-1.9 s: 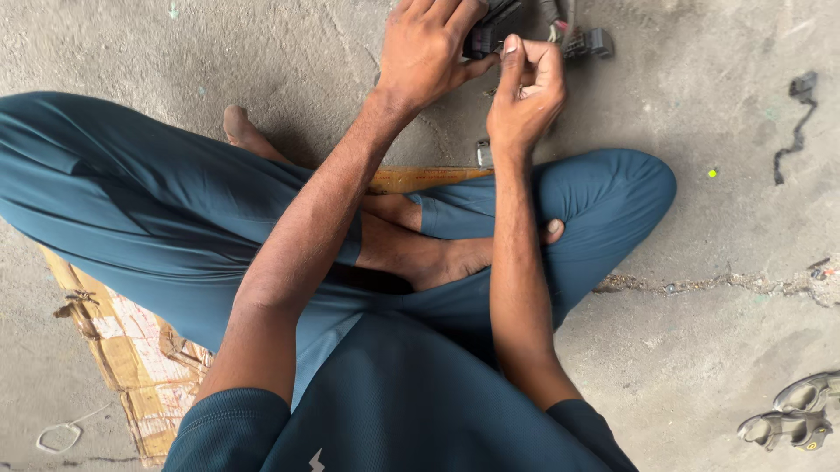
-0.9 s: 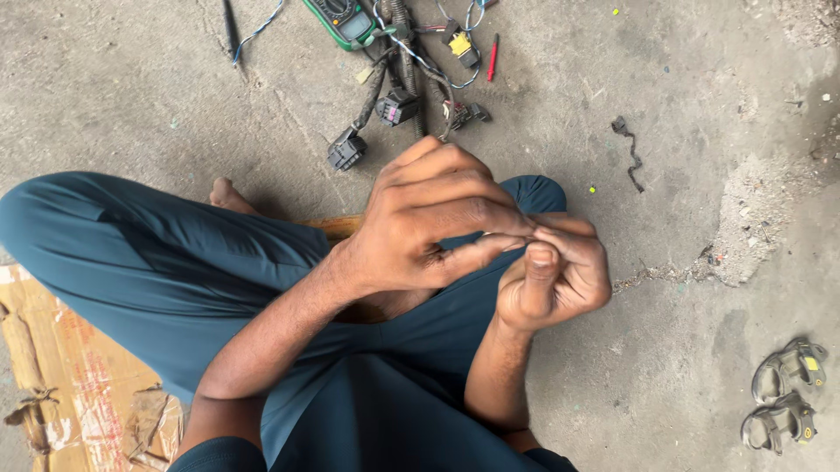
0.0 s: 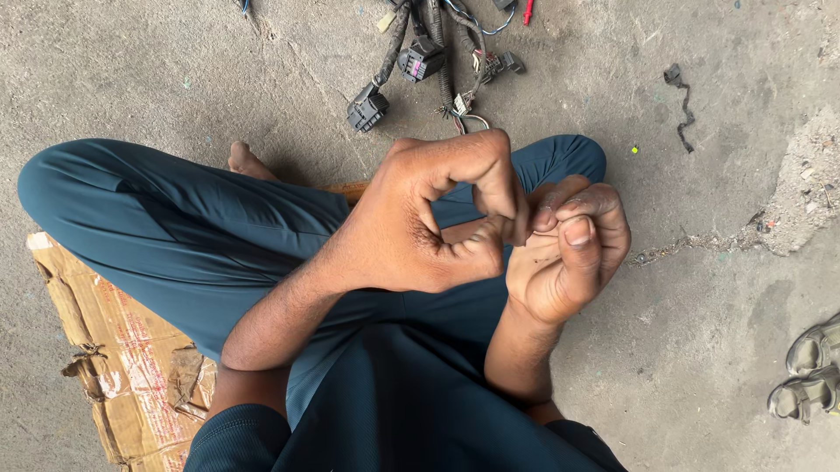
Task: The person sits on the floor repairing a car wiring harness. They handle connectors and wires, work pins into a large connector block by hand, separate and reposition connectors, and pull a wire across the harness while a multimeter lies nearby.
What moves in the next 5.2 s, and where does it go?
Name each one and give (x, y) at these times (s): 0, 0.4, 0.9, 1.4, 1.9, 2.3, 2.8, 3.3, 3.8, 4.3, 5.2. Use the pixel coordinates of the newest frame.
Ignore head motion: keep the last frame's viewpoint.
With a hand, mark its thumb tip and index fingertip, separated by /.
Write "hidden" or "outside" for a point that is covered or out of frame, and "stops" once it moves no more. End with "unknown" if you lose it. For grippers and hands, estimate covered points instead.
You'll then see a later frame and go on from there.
small metal pin: (532, 232) (547, 226) (533, 223) (523, 232) (520, 236) (516, 240) (474, 152) hidden hidden hidden hidden
left hand: (501, 229)/(493, 220) (531, 234)/(542, 214) (514, 233)/(529, 209) (495, 234)/(512, 225) (484, 232)/(501, 229) (484, 240)/(499, 232) (446, 151)/(450, 146) (331, 114)/(326, 111) (350, 98)/(338, 99) stops
right hand: (576, 225)/(559, 219) (562, 227)/(558, 213) (546, 223)/(547, 210) (532, 228)/(532, 220) (530, 236)/(532, 225) (529, 233)/(525, 233) (495, 179)/(490, 176) (410, 146)/(415, 147) (404, 136)/(405, 137) unknown

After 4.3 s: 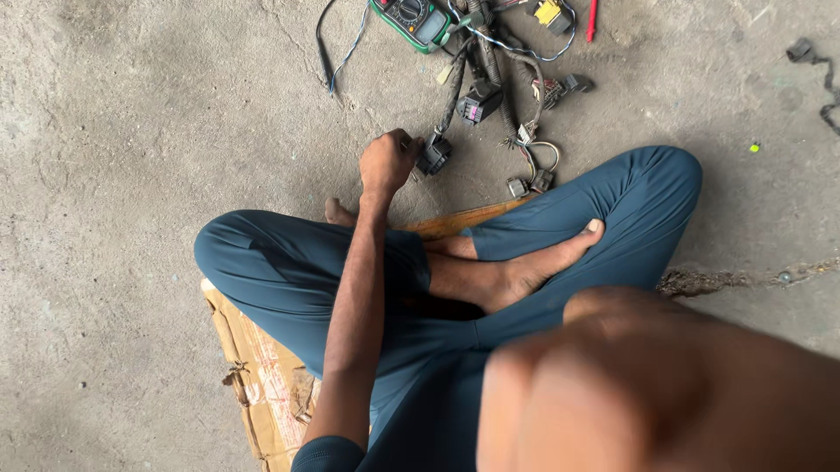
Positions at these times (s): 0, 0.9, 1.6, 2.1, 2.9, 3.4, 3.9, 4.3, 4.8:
blue and white twisted wire: hidden hidden hidden hidden hidden hidden outside (426, 51) (507, 136)
left hand: (421, 143)/(408, 148) (419, 143)/(408, 150) (418, 142)/(410, 147) (421, 137)/(409, 145) (422, 139)/(412, 148) (412, 127)/(404, 133) outside (408, 76)/(400, 75) (493, 164)/(491, 154)

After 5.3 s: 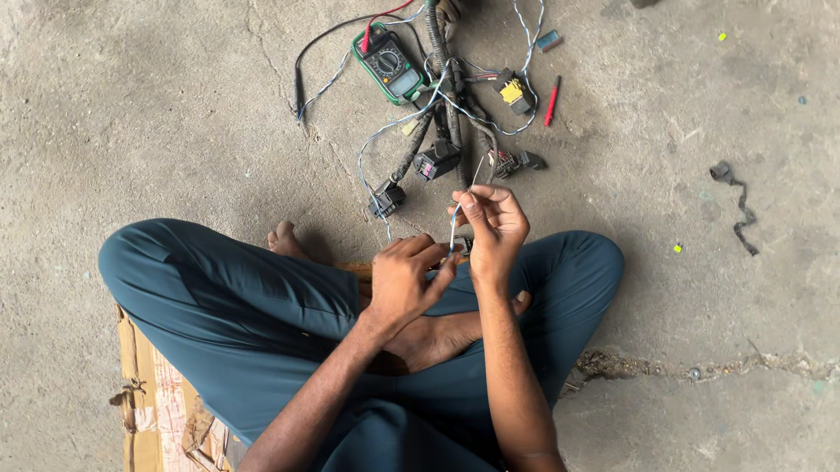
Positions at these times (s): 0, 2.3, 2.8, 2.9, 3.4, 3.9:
blue and white twisted wire: (454, 228) (427, 68) (464, 145) (472, 163) (523, 272) (501, 224)
left hand: (455, 264)/(450, 252) (399, 110)/(386, 96) (385, 109)/(375, 99) (382, 102)/(376, 93) (441, 227)/(439, 227) (426, 184)/(444, 142)
right hand: (467, 197)/(472, 191) outside unknown

